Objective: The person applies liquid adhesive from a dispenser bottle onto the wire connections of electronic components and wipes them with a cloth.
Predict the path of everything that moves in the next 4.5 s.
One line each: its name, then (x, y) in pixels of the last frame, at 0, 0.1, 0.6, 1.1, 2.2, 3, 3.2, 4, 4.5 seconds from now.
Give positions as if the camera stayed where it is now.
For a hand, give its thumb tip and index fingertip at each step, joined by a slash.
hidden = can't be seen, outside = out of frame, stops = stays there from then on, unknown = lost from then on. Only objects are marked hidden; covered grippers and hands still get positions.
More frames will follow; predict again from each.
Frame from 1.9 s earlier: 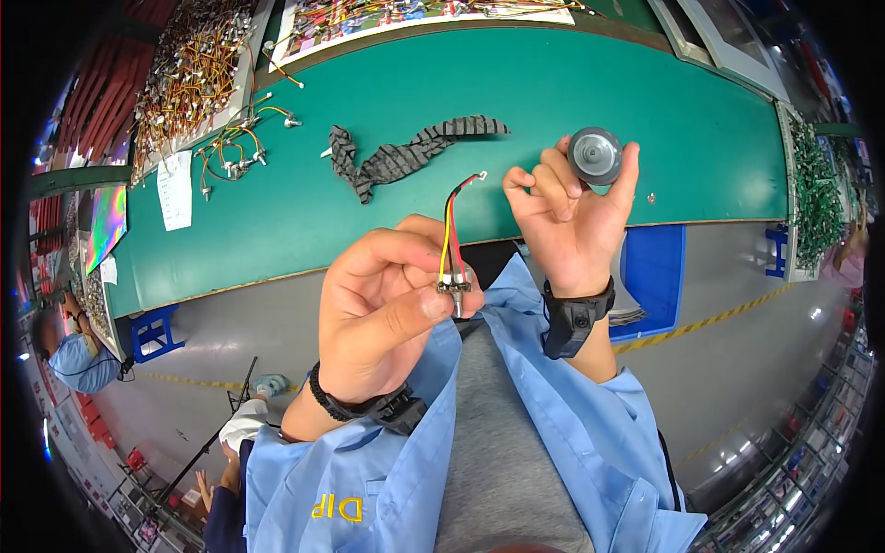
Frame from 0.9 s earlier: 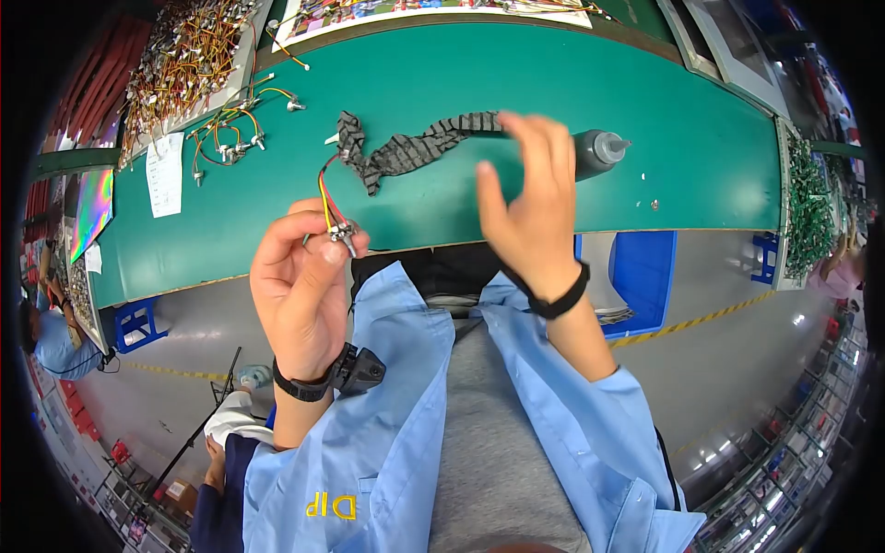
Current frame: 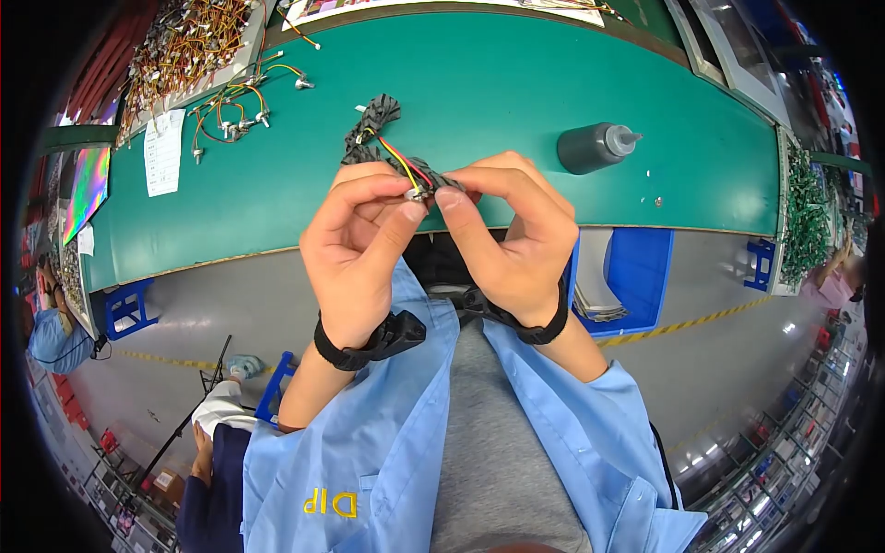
gray striped cloth: (387, 155) (385, 155) (388, 157) (380, 154) (390, 156) (397, 164) (432, 175) (436, 164) (459, 173)
potentiometer with red, yellow and black wires: (402, 167) (403, 167) (418, 173) (428, 173) (423, 176) (437, 183) (433, 183) (403, 177) (429, 180)
left hand: (411, 210)/(402, 184) (412, 209)/(403, 183) (424, 224)/(418, 196) (432, 226)/(427, 200) (429, 231)/(426, 202) (435, 238)/(429, 208) (434, 242)/(428, 210) (439, 224)/(430, 202) (429, 223)/(421, 197)
right hand: (454, 196)/(460, 180) (455, 202)/(452, 183) (458, 204)/(454, 193) (462, 200)/(461, 200) (464, 209)/(468, 198) (492, 204)/(486, 205) (508, 199)/(507, 195) (459, 209)/(471, 207) (525, 173)/(518, 169)

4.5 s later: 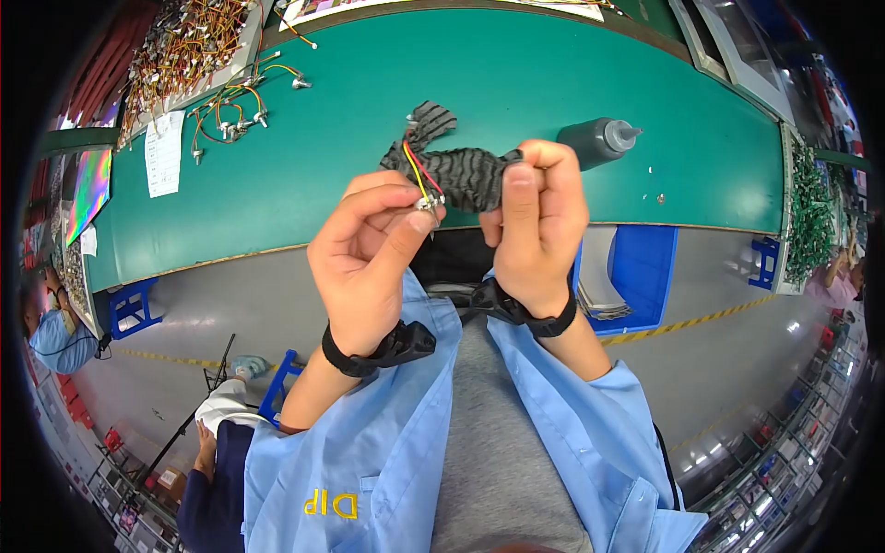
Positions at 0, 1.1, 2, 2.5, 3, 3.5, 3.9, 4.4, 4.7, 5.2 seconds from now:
dark gray adhesive dispenser bottle: (597, 142) (597, 142) (629, 138) (702, 192) (684, 309) (651, 295) (659, 299) (656, 295) (654, 292) (661, 288)
gray striped cloth: (449, 169) (424, 217) (453, 80) (435, 109) stops
potentiometer with red, yellow and black wires: (420, 177) (392, 151) (452, 30) (361, 91) (456, 205) (470, 213) stops
left hand: (421, 221)/(412, 194) (399, 216)/(386, 185) (450, 57)/(443, 42) (370, 142)/(363, 108) (455, 273)/(445, 240) (454, 283)/(450, 251) (460, 287)/(461, 252) stops
right hand: (519, 168)/(511, 164) (635, 157)/(536, 114) (643, 150)/(596, 110) (720, 206)/(642, 132) (675, 402)/(664, 205) (695, 372)/(674, 205) (702, 374)/(680, 219) (700, 376)/(680, 205) (698, 376)/(676, 203) (697, 367)/(676, 194)

